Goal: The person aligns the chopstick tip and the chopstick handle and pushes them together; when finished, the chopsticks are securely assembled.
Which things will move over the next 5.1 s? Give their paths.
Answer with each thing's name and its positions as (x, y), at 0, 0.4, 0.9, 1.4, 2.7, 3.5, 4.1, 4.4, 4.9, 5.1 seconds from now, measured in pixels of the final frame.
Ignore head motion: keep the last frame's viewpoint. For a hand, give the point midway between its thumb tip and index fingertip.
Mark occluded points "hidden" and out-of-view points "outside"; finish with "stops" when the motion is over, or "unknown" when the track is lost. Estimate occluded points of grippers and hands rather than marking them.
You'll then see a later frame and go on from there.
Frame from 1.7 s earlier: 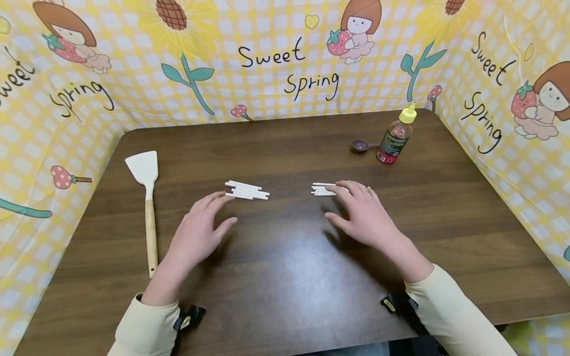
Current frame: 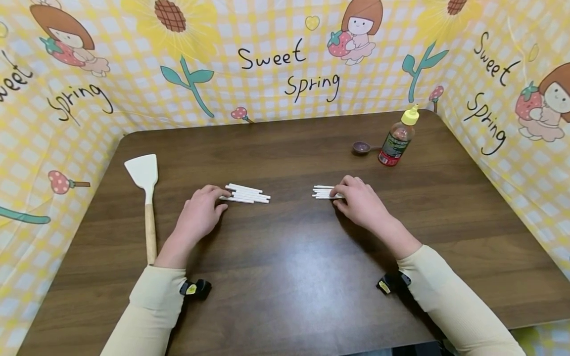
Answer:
white chopstick handle: (237, 200) (236, 204) (236, 208) (240, 201) (258, 205) (266, 209) (269, 211) stops
white chopstick tip: (331, 198) (333, 202) (332, 207) (327, 200) (314, 203) (309, 206) (308, 208) stops
left hand: (219, 200) (221, 204) (222, 209) (224, 202) (249, 208) (257, 212) (260, 214) stops
right hand: (323, 200) (323, 204) (322, 207) (315, 202) (303, 204) (299, 209) (297, 210) stops

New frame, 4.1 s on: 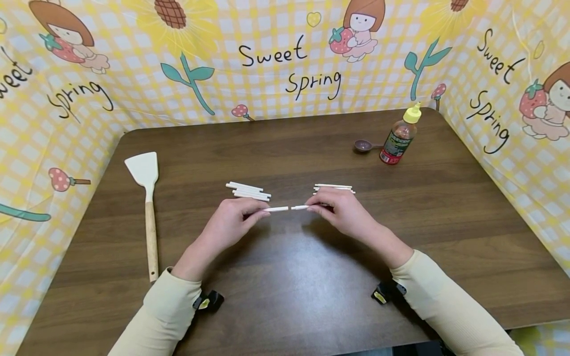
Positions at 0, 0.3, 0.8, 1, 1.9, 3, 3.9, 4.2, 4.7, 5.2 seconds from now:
white chopstick handle: (270, 210) (271, 210) (272, 211) (273, 212) (275, 215) (274, 214) (218, 187) (201, 186) (192, 194) (198, 200)
white chopstick tip: (309, 207) (307, 207) (307, 208) (307, 209) (307, 213) (304, 211) (244, 167) (224, 163) (209, 173) (215, 176)
left hand: (260, 213) (262, 214) (263, 215) (263, 215) (266, 217) (264, 217) (209, 189) (194, 186) (185, 192) (190, 201)
right hand: (298, 209) (297, 210) (296, 210) (296, 210) (295, 214) (292, 213) (306, 194) stops

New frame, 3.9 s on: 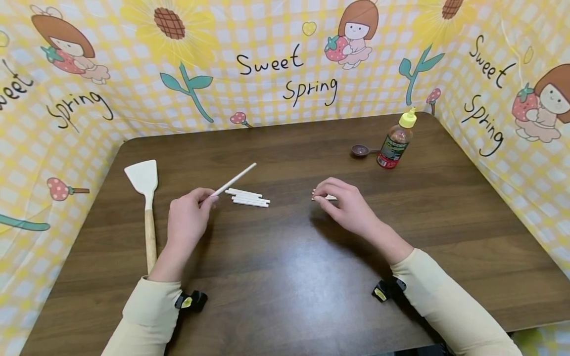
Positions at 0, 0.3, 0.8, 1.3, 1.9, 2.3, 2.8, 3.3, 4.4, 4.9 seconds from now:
white chopstick handle: (217, 193) (201, 193) (191, 201) (197, 206) hidden hidden hidden (199, 211) stops
white chopstick tip: (242, 173) (223, 169) (208, 179) (214, 182) stops
white chopstick tip: (332, 199) (332, 199) (332, 199) (332, 199) (332, 199) (332, 199) (332, 199) (331, 200) (323, 212) (319, 202)
left hand: (208, 194) (193, 192) (185, 198) (189, 207) (209, 200) (231, 203) (239, 204) (239, 206) (241, 210) (244, 206)
right hand: (304, 199) (305, 200) (306, 199) (306, 200) (312, 198) (316, 199) (317, 200) (316, 202) (311, 212) (305, 202)

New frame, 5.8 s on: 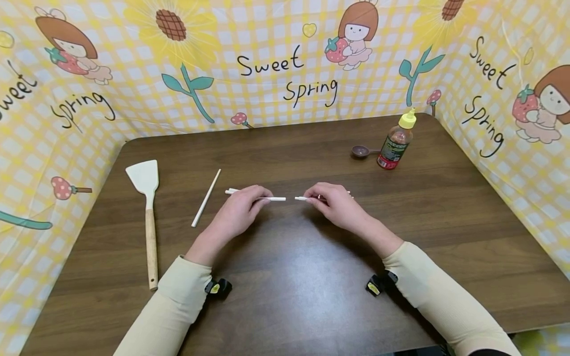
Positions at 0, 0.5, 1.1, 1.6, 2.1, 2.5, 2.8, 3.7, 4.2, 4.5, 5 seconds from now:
white chopstick handle: (269, 199) (272, 201) (273, 202) (275, 204) (277, 206) (277, 207) (276, 212) (226, 193) (217, 196) stops
white chopstick tip: (312, 200) (309, 202) (306, 202) (305, 203) (304, 205) (304, 205) (304, 207) (246, 171) (230, 173) (224, 176) (221, 176)
left hand: (262, 200) (266, 202) (267, 203) (268, 206) (269, 208) (269, 209) (266, 213) (220, 193) (208, 198) (207, 202) (209, 203)
right hand: (297, 200) (294, 202) (292, 203) (290, 205) (290, 206) (289, 207) (289, 207) (306, 190) stops

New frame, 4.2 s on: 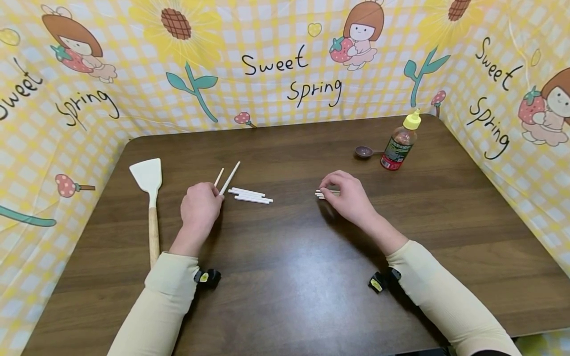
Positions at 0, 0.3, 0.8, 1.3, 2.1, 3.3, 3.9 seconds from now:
left hand: (212, 197) (210, 201) (212, 202) (233, 199) (241, 198) (242, 206) (254, 199)
right hand: (311, 189) (312, 189) (314, 189) (322, 193) (321, 202) (315, 208) (308, 202)

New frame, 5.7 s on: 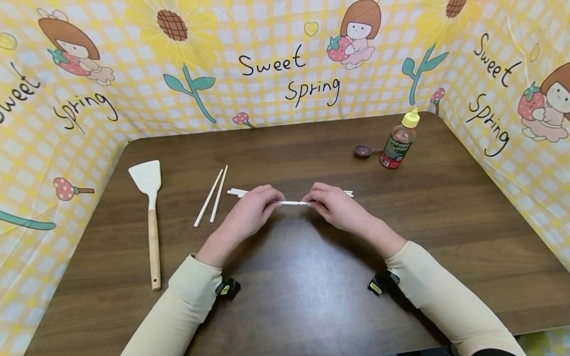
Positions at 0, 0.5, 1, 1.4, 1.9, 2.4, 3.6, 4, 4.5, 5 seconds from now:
white chopstick handle: (280, 203) (281, 202) (282, 204) (282, 205) (282, 205) (280, 209) (224, 199) (221, 199) (218, 198) hidden
white chopstick tip: (311, 203) (310, 202) (310, 204) (310, 205) (310, 206) (308, 208) (227, 177) (225, 177) stops
left hand: (273, 202) (274, 202) (274, 203) (275, 204) (274, 205) (269, 209) (214, 202) (212, 202) (208, 202) (228, 203)
right hand: (296, 204) (296, 204) (295, 206) (295, 207) (294, 207) (293, 207) (304, 191) (304, 192) (304, 193) (312, 192)

